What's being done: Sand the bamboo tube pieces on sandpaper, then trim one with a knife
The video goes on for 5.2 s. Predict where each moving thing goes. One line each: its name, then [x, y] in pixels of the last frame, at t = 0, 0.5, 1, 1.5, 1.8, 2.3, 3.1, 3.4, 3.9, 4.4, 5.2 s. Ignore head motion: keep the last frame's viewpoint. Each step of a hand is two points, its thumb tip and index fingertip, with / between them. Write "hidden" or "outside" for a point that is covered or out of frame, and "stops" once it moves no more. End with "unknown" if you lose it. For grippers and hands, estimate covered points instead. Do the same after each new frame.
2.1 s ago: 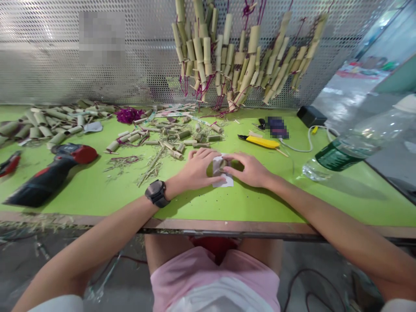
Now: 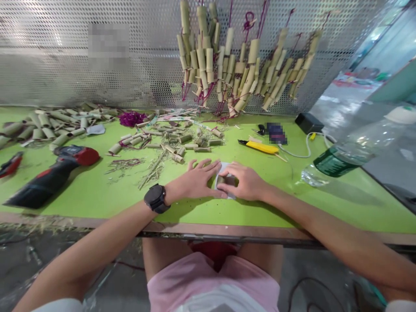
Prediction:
white sandpaper sheet: [225, 180] [225, 178] [224, 176] [225, 175] [225, 174] [222, 176] [220, 179] [220, 177] [219, 179] [221, 172] [221, 172]
short bamboo tube: [226, 179] [230, 164] [227, 177] [236, 162] [231, 169] [228, 180] [228, 176] [226, 180] [225, 179] [230, 171] [229, 174]
right hand: [221, 178]/[221, 172] [222, 171]/[225, 168] [220, 181]/[221, 173] [227, 169]/[233, 167] [224, 175]/[227, 173] [223, 182]/[226, 176] [224, 182]/[227, 174] [223, 183]/[226, 176] [222, 181]/[227, 176] [224, 179]/[228, 173] [224, 178]/[227, 172]

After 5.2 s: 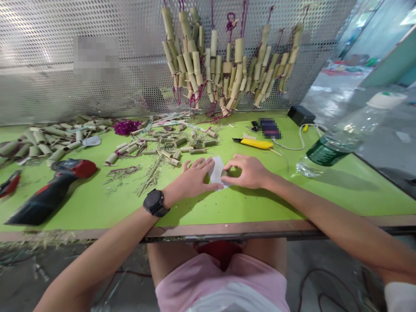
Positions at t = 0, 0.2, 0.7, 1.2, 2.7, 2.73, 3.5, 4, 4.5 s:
white sandpaper sheet: [218, 172] [219, 171] [222, 179] [225, 187] stops
short bamboo tube: [226, 173] [226, 167] [225, 175] [226, 169] [222, 167] [224, 164] [228, 157] [219, 165] [218, 163]
left hand: [224, 184]/[215, 160] [223, 184]/[214, 160] [225, 194]/[218, 159] [228, 203]/[221, 159] [227, 200]/[219, 157] [228, 200]/[219, 157] [227, 200]/[218, 157] [222, 170]/[222, 158] [220, 168]/[220, 158]
right hand: [221, 177]/[224, 172] [220, 175]/[224, 172] [220, 179]/[221, 172] [220, 175]/[222, 168] [217, 175]/[220, 167] [218, 174]/[220, 166] [223, 159]/[227, 155] [224, 160]/[218, 165] [223, 165]/[221, 163]

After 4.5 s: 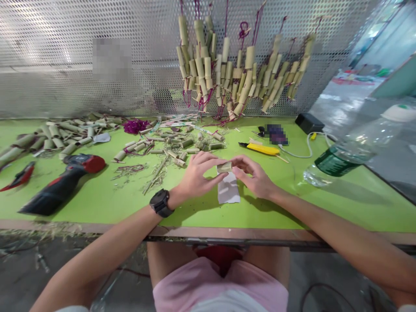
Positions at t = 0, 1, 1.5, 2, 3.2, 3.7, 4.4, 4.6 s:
short bamboo tube: [224, 167] [222, 167] [227, 171] [232, 170] [233, 168] [228, 182] [228, 183] [236, 168]
left hand: [226, 172]/[226, 162] [225, 173]/[229, 161] [221, 173]/[232, 165] [231, 200]/[227, 170] [231, 203]/[227, 168] stops
right hand: [229, 169]/[227, 167] [226, 172]/[226, 168] [227, 177]/[224, 170] [227, 178]/[228, 173] [226, 177]/[233, 175] [224, 182]/[232, 179] [224, 182]/[232, 179] [226, 175]/[236, 175]

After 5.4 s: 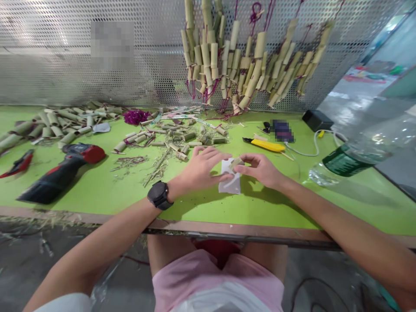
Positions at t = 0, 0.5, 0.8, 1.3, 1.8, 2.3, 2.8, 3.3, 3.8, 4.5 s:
short bamboo tube: [236, 163] [236, 161] [235, 161] [234, 167] [236, 166] [232, 164] [231, 169] [231, 172] [233, 173] [237, 166]
left hand: [232, 177]/[230, 160] [230, 167]/[228, 166] [231, 167]/[229, 167] [226, 168]/[225, 171] [227, 170]/[227, 167] [232, 176]/[228, 164] [228, 176]/[224, 170] [231, 187]/[227, 169] [230, 192]/[229, 166] [231, 194]/[229, 165]
right hand: [232, 169]/[233, 168] [235, 165]/[236, 158] [233, 165]/[235, 164] [231, 168]/[234, 172] [236, 167]/[240, 173] [233, 168]/[231, 164] [231, 174]/[226, 167] [232, 173]/[229, 170] [231, 177]/[227, 173] [232, 172]/[233, 168]

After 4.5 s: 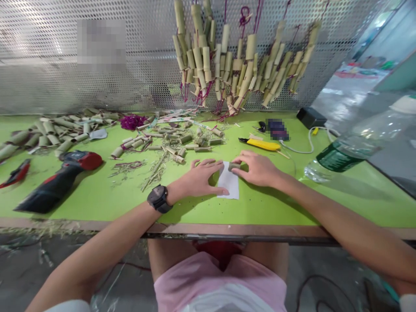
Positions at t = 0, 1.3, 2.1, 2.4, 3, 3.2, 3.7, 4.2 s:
short bamboo tube: [235, 166] [238, 163] [246, 149] [248, 154] [247, 154] [245, 156] [247, 154] [249, 153]
pale bamboo tube: hidden hidden hidden hidden hidden hidden [245, 132] [239, 147]
greenish bamboo tube: hidden hidden [205, 162] [207, 162] [226, 152] [232, 149] stops
left hand: [229, 194]/[226, 165] [205, 160]/[206, 152] [208, 162]/[210, 156] [214, 163]/[208, 164] [238, 143]/[236, 146] [255, 134]/[257, 136] [248, 132]/[244, 132] [231, 144]/[231, 142]
right hand: [230, 172]/[230, 169] [234, 166]/[235, 163] [243, 150]/[245, 148] [245, 156]/[248, 157] [247, 154]/[247, 155] [244, 156]/[245, 155] [248, 154]/[248, 151] [249, 153]/[251, 154]

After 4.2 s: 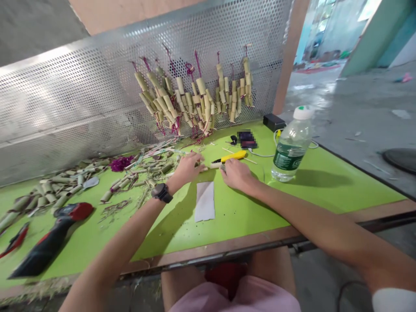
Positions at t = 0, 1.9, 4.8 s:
left hand: [204, 165]/[205, 162] [196, 153]/[199, 152] unknown

